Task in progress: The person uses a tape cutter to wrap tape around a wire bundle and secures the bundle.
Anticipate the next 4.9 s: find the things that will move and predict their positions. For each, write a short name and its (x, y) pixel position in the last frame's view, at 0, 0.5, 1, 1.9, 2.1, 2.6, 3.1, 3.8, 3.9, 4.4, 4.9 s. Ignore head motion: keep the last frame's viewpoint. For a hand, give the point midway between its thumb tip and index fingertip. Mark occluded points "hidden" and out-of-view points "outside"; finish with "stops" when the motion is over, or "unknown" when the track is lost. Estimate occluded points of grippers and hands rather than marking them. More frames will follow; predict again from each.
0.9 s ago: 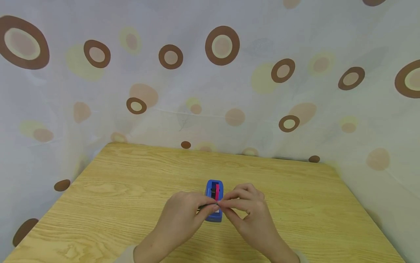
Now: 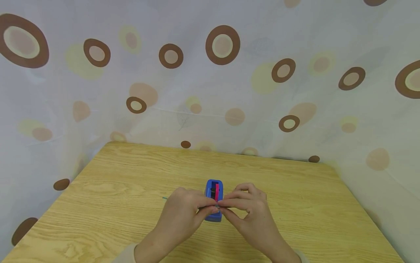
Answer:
green wire bundle: (211, 206) (212, 207) (213, 208) (214, 207) (214, 207) (214, 207) (214, 207) (214, 207) (214, 209) (213, 220) (212, 230)
left hand: (223, 206) (223, 206) (222, 207) (222, 207) (222, 206) (221, 206) (221, 206) (221, 207) (221, 208) (219, 217) (217, 226)
right hand: (223, 206) (223, 207) (221, 207) (221, 207) (221, 207) (222, 207) (221, 208) (221, 207) (222, 209) (221, 218) (220, 227)

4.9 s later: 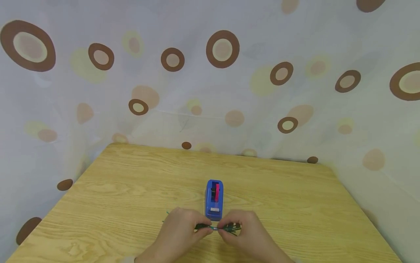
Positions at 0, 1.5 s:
green wire bundle: (213, 228) (212, 251)
left hand: (218, 224) (210, 249)
right hand: (221, 226) (224, 248)

